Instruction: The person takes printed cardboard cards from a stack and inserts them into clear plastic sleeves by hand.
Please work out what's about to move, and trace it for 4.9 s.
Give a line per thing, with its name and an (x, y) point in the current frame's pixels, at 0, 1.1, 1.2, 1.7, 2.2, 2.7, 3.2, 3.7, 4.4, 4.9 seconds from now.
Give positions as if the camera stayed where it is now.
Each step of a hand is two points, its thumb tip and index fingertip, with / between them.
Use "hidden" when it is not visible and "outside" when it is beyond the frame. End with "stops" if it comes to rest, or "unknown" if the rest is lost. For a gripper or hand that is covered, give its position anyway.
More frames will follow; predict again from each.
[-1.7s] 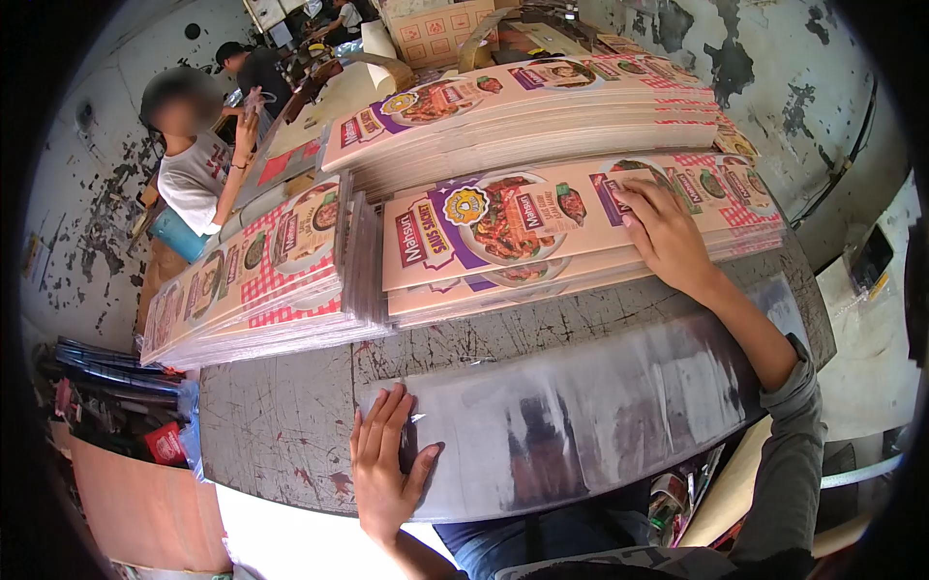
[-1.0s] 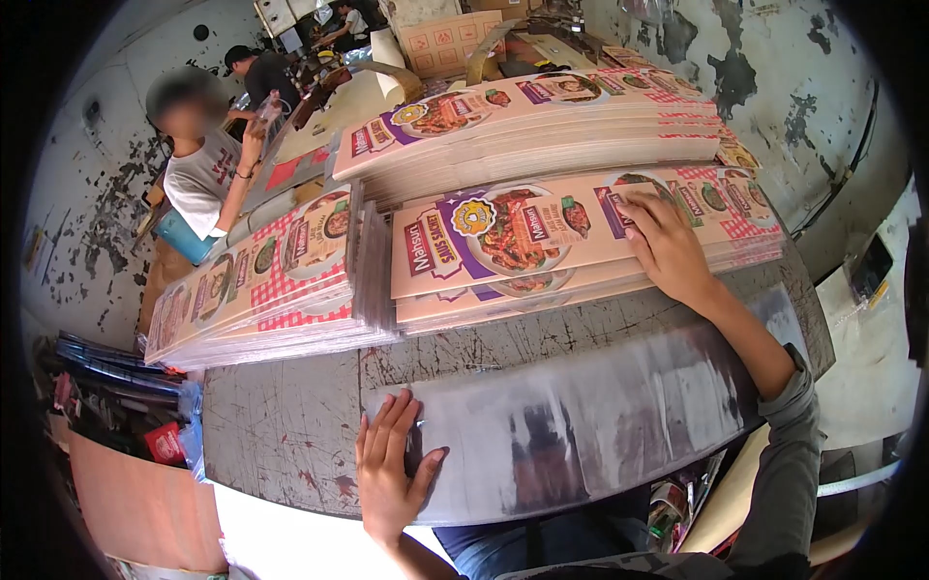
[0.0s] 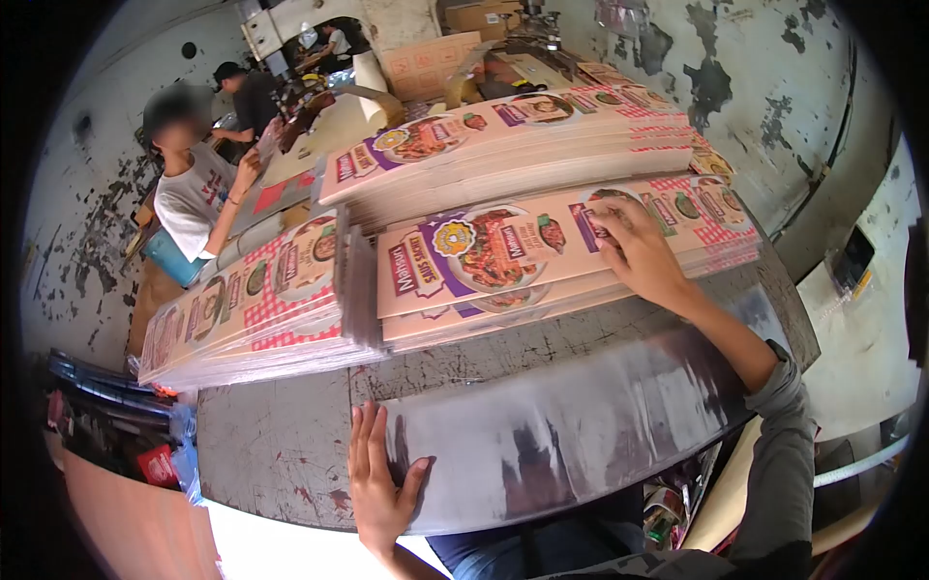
printed Mahsuri cardboard card: (493, 115) (506, 121) (507, 118) (507, 119) (516, 127) (523, 136) (523, 137) (524, 138) (527, 148) (526, 150)
left hand: (430, 457)/(379, 413) (419, 456)/(392, 419) (423, 456)/(392, 419) (406, 457)/(397, 431) (397, 459)/(380, 437) (414, 454)/(380, 417) (415, 453)/(385, 428) (407, 457)/(387, 444) (417, 458)/(391, 452) (419, 458)/(399, 444)
right hand: (604, 243)/(598, 213) (567, 145)/(567, 129) (566, 152)/(563, 126) (562, 156)/(560, 114) (574, 157)/(571, 127) (546, 188)/(554, 122) (561, 154)/(585, 107) (558, 154)/(587, 99) (564, 151)/(596, 115) (564, 153)/(594, 116)

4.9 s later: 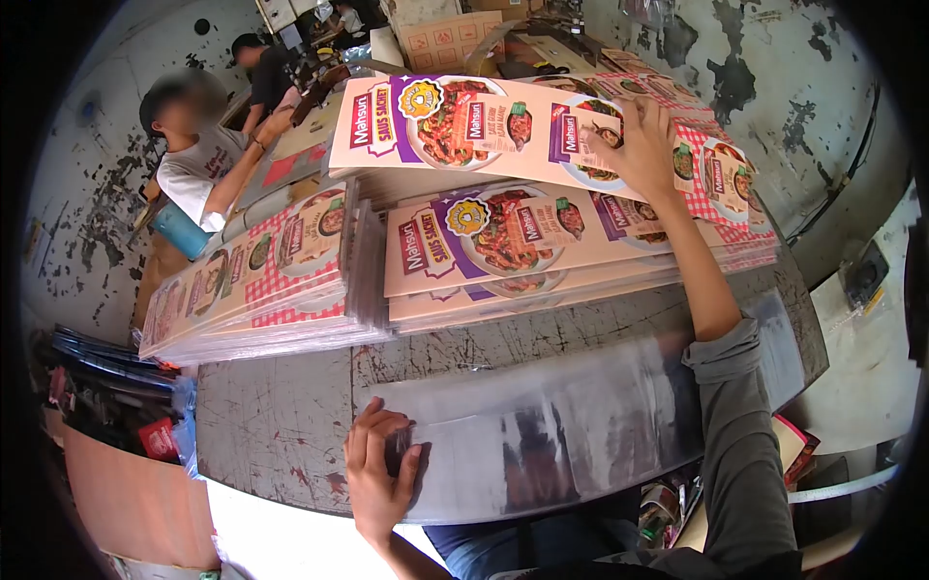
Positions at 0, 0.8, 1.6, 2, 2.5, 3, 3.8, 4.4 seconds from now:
printed Mahsuri cardboard card: (547, 132) (556, 146) (387, 291) (364, 363) (351, 351) (264, 361) (307, 327) (591, 317)
clear plastic sleeve: (585, 426) (589, 429) (591, 433) (584, 434) (584, 441) (585, 449) (578, 454) (575, 443)
left hand: (420, 445)/(400, 430) (391, 440)/(379, 432) (405, 436)/(381, 424) (388, 437)/(376, 426) (380, 436)/(375, 424) (376, 445)/(381, 435) (368, 439)/(373, 432) (366, 431)/(366, 422)
right hand: (586, 137)/(619, 102) (602, 139)/(625, 105) (437, 260)/(469, 202) (397, 345)/(433, 290) (393, 326)/(445, 277) (298, 325)/(350, 303) (338, 294)/(380, 262) (665, 284)/(671, 253)

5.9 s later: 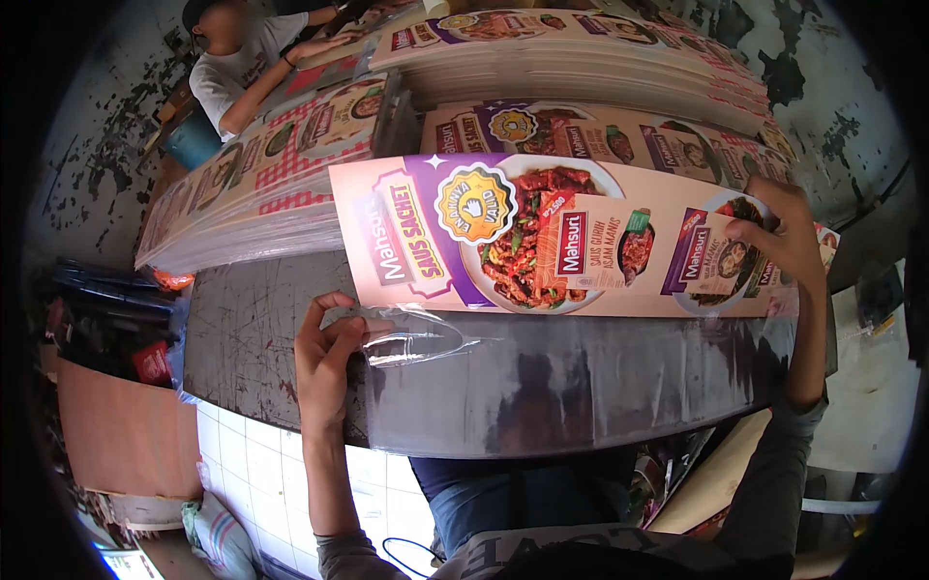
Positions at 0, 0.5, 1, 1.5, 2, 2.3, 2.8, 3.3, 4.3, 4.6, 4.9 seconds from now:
printed Mahsuri cardboard card: (636, 246) (637, 250) (632, 261) (631, 283) (629, 302) (622, 306) (639, 294) (638, 289) (634, 294) stops
clear plastic sleeve: (602, 377) (608, 381) (615, 375) (621, 376) (622, 378) (624, 380) (637, 369) (641, 354) stops
left hand: (356, 322)/(351, 300) (356, 320)/(348, 300) (357, 322)/(355, 301) (390, 337)/(361, 301) (397, 354)/(366, 305) (408, 412)/(361, 357) (422, 354)/(402, 297) (502, 328)/(478, 256) (486, 319)/(478, 246) (485, 314)/(478, 246) (481, 309)/(476, 247)
right hand: (725, 230)/(745, 209) (724, 233)/(743, 214) (704, 241)/(729, 219) (707, 252)/(730, 223) (693, 279)/(705, 239) (712, 309)/(717, 253) (698, 300)/(706, 256) (667, 299)/(677, 246) (662, 295)/(683, 236) stops

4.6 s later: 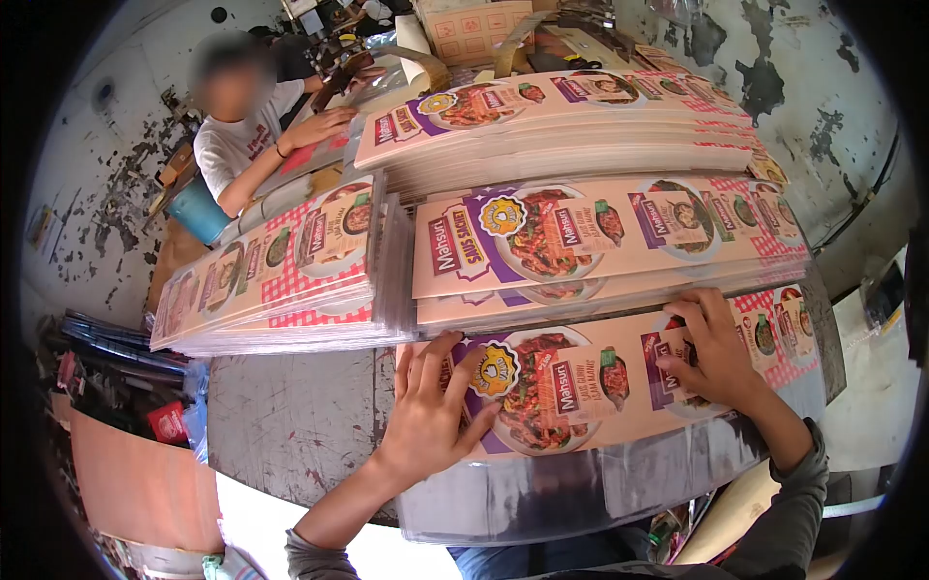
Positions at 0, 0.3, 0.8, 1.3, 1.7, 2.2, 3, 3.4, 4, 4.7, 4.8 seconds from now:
left hand: (489, 408)/(477, 349) (485, 404)/(475, 350) (485, 403)/(476, 352) (485, 406)/(476, 351) (486, 405)/(473, 347) (485, 403)/(474, 352) (484, 403)/(472, 350) (487, 401)/(468, 368) stops
right hand: (657, 366)/(674, 308) (658, 366)/(674, 313) (661, 362)/(675, 313) (695, 334)/(704, 296) (691, 340)/(700, 305) (688, 339)/(699, 307) (687, 338)/(697, 308) (669, 376)/(675, 338) (650, 410)/(657, 350) stops

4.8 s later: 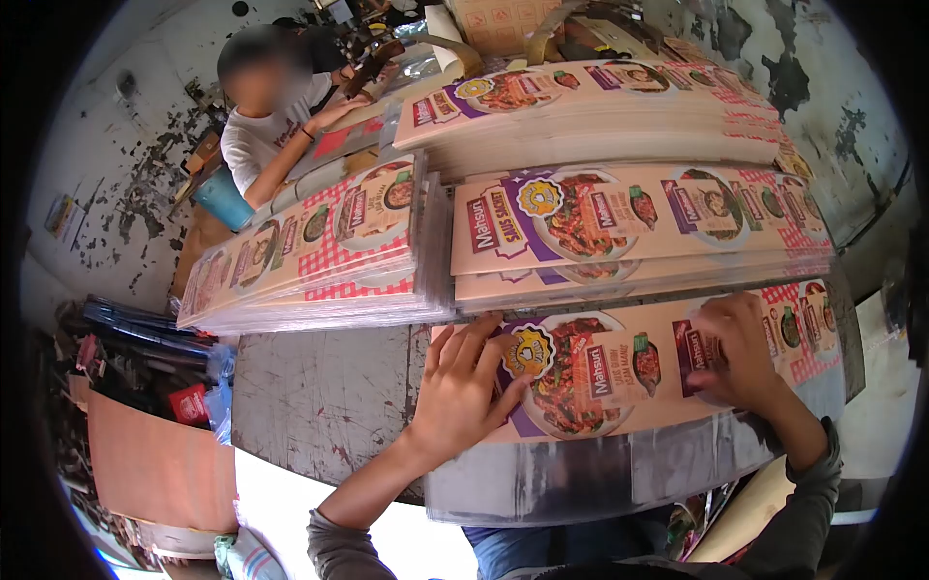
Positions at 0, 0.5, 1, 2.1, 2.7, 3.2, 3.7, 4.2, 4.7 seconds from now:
left hand: (521, 379)/(507, 340) (523, 379)/(508, 338) (518, 398)/(492, 335) (524, 410)/(508, 326) (504, 396)/(496, 333) (458, 377)/(455, 356) (487, 374)/(460, 338) (501, 386)/(469, 335) (500, 384)/(472, 335)
right hand: (673, 393)/(684, 330) (682, 399)/(684, 328) (810, 279)/(809, 264) (803, 296)/(808, 284) (801, 298)/(807, 288) (812, 319)/(812, 295) (809, 318)/(812, 291) stops

